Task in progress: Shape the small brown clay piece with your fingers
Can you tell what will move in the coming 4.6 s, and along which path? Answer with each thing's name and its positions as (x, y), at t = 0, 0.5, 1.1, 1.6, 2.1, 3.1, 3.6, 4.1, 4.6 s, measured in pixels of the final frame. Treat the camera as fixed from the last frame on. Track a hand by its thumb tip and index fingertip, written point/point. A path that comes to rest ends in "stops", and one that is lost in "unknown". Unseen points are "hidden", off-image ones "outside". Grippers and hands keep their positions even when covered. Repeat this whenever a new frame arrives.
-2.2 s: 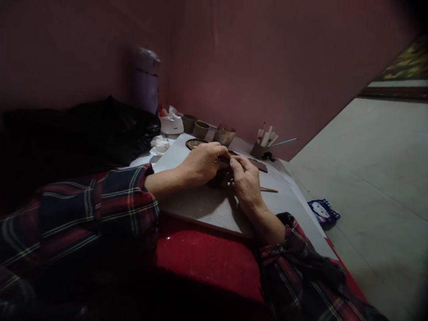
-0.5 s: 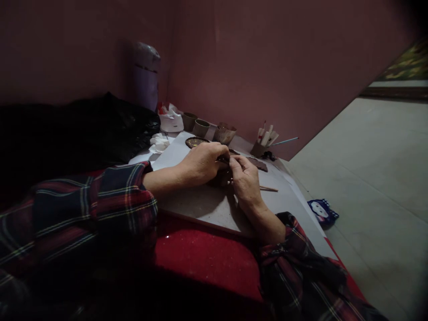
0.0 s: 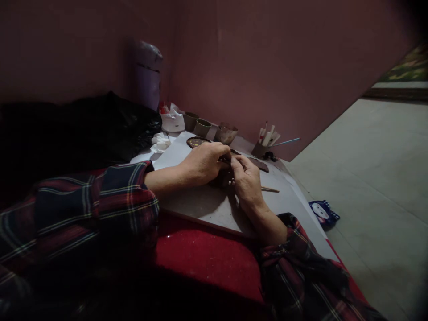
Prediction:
left hand: (225, 163)/(229, 162) (226, 160)/(231, 161) (226, 160)/(233, 149) (231, 162)/(238, 156) (230, 160)/(233, 155) (225, 160)/(234, 156) (225, 161)/(235, 156) (222, 162)/(233, 159) (221, 162)/(230, 160)
right hand: (232, 156)/(225, 161) (234, 155)/(229, 160) (234, 153)/(233, 154) (238, 154)/(238, 150) (234, 154)/(235, 151) (231, 155)/(232, 154) (231, 155)/(232, 154) (228, 156)/(229, 157) (227, 157)/(228, 158)

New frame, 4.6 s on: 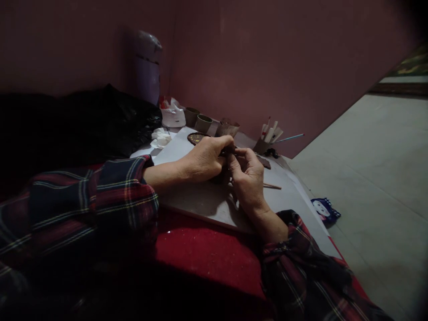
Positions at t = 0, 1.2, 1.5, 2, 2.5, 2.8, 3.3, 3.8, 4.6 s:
left hand: (222, 157)/(232, 156) (220, 160)/(231, 157) (221, 159)/(232, 157) (225, 158)/(232, 157) (232, 156)/(236, 152) (231, 156)/(234, 154) (236, 148)/(235, 150) (244, 145)/(240, 146) (233, 155)/(229, 150)
right hand: (228, 152)/(229, 154) (227, 154)/(228, 155) (227, 154)/(228, 154) (233, 151)/(230, 154) (240, 147)/(236, 153) (234, 148)/(235, 156) (241, 147)/(236, 151) (240, 147)/(238, 153) (231, 157)/(226, 152)

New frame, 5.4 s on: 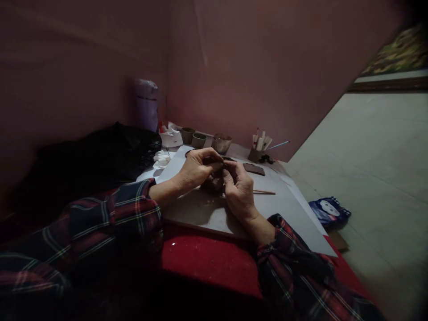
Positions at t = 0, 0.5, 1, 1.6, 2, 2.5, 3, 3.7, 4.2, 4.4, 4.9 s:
left hand: (224, 165)/(222, 163) (229, 164)/(227, 161) (229, 162)/(226, 161) (233, 161)/(226, 162) (231, 161)/(226, 164) (223, 161)/(224, 161) stops

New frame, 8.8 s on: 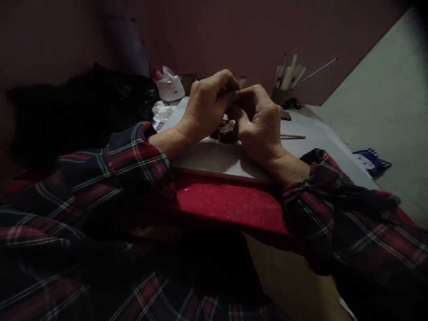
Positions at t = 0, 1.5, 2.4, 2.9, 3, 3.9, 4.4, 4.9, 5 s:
small brown clay piece: (238, 99) (233, 105) (237, 101) (230, 101) (231, 101) (230, 96) (235, 102) stops
left hand: (241, 92)/(237, 99) (234, 98)/(237, 100) (236, 93)/(236, 95) (237, 89)/(235, 85) (237, 91)/(235, 90) (235, 77)/(233, 90) (241, 96)/(236, 95) (231, 100)/(232, 94) (229, 97)/(228, 95)
right hand: (230, 106)/(232, 102) (232, 111)/(231, 106) (233, 107)/(233, 103) (232, 104)/(231, 101) (232, 104)/(231, 101) (238, 97)/(233, 99) (238, 102)/(230, 101) (242, 100)/(238, 98) (246, 98)/(242, 96)

